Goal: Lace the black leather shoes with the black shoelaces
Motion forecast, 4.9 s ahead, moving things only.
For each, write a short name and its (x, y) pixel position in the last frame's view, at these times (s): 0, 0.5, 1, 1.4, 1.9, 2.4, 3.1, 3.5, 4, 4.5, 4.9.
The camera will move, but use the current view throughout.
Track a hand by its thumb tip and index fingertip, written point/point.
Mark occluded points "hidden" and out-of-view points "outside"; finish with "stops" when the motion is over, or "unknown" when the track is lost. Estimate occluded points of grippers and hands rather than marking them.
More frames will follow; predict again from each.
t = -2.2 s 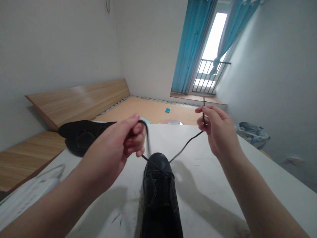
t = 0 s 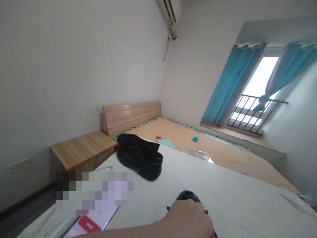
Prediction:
black leather shoe: (191, 202) (200, 206) outside outside outside outside outside outside outside stops
black shoelace: outside outside (252, 236) outside (228, 227) (201, 226) (195, 225) (200, 231) (230, 222) (240, 237) (238, 228)
left hand: outside outside (244, 221)/(248, 236) (233, 208)/(248, 205) (225, 219)/(220, 237) (191, 219)/(184, 229) (185, 218)/(181, 231) (191, 218)/(186, 233) (222, 222)/(215, 237) (231, 229)/outside (232, 206)/(233, 216)

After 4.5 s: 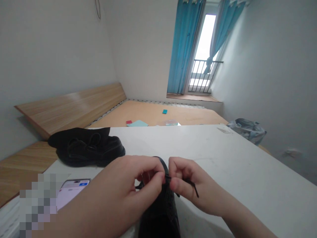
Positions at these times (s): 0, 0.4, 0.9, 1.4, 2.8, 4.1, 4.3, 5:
black leather shoe: (160, 206) (160, 206) (160, 206) (161, 204) (161, 200) (156, 207) (156, 207) (166, 213)
black shoelace: (168, 178) (167, 172) (171, 171) (172, 177) (156, 169) (155, 181) (165, 182) (173, 179)
left hand: (162, 175)/(159, 192) (159, 156)/(164, 163) (169, 170)/(176, 181) (161, 177)/(172, 166) (166, 200)/(156, 183) (140, 174)/(133, 195) (148, 189)/(150, 206) (163, 192)/(164, 202)
right hand: (165, 184)/(176, 185) (167, 161)/(167, 179) (161, 173)/(154, 180) (177, 162)/(180, 172) (143, 146)/(156, 162) (169, 175)/(174, 188) (180, 195)/(184, 208) (171, 197)/(177, 205)

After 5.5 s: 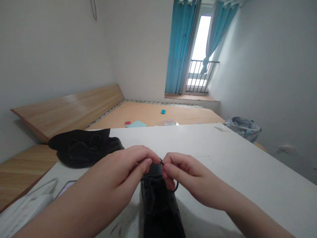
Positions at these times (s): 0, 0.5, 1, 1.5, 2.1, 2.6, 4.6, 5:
black leather shoe: (159, 202) (158, 200) (157, 202) (162, 211) (162, 211) (162, 211) hidden (161, 204)
black shoelace: (163, 172) (157, 181) (152, 189) (170, 173) (173, 172) (173, 170) (166, 115) (168, 156)
right hand: (160, 168)/(165, 184) (157, 191)/(154, 197) (156, 198)/(148, 196) (167, 165)/(170, 178) (170, 165)/(171, 171) (166, 167)/(164, 170) (156, 119)/(166, 146) (169, 110)/(168, 119)

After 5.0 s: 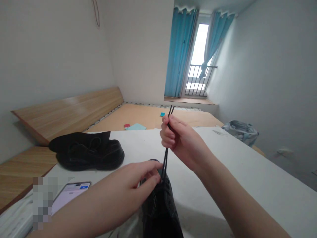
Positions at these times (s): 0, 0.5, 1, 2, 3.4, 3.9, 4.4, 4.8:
black leather shoe: (159, 204) (159, 204) (159, 204) (159, 204) (159, 204) (159, 204) (159, 204) (164, 210)
black shoelace: (166, 159) (161, 155) (161, 174) (155, 157) (159, 185) (164, 186) (160, 184) (166, 183)
left hand: (162, 174)/(163, 183) (165, 160)/(161, 183) (156, 144)/(155, 162) (157, 165)/(158, 182) (148, 193)/(149, 205) (160, 174)/(157, 189) (132, 178)/(127, 189) (156, 203)/(158, 188)
right hand: (167, 115)/(167, 123) (154, 130)/(153, 140) (166, 185)/(174, 192) (153, 142)/(157, 153) (175, 193)/(174, 196) (175, 189)/(175, 189) (183, 179)/(171, 170) (170, 177)/(167, 178)

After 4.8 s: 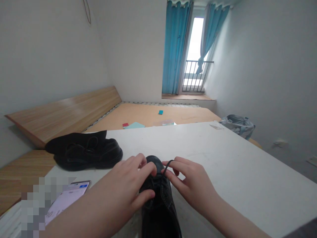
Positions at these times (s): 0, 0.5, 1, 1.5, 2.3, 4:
black leather shoe: (158, 201) (159, 210) stops
black shoelace: (161, 177) (161, 178) (156, 182) stops
left hand: (151, 195)/(154, 182) (156, 187)/(148, 201) (148, 184)/(142, 203) (149, 201)/(147, 216) (152, 195)/(161, 193) (137, 196)/(141, 202)
right hand: (165, 171)/(163, 172) (158, 174)/(160, 197) (157, 183)/(165, 199) (157, 197)/(157, 205) (157, 200)/(163, 205) (184, 191)/(178, 193)

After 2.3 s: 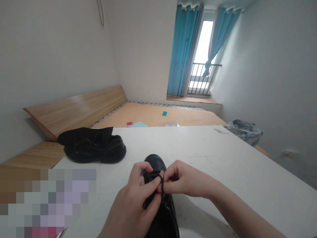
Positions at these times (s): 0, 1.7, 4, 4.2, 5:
black leather shoe: (163, 202) (163, 202) (264, 164) (264, 164) (259, 162)
black shoelace: (158, 180) (157, 182) (261, 147) stops
black leather shoe with loose insole: (94, 146) (94, 146) (88, 143) (95, 145) (145, 166)
black shoelace: (93, 139) (93, 139) (84, 136) (90, 139) (125, 156)
left hand: (153, 189)/(161, 189) (139, 190)/(142, 196) (119, 144)/(117, 145) unknown
right hand: (157, 194)/(162, 199) (183, 189)/(177, 190) (271, 172)/(284, 164) (272, 172)/(288, 163) (148, 205)/(141, 168)

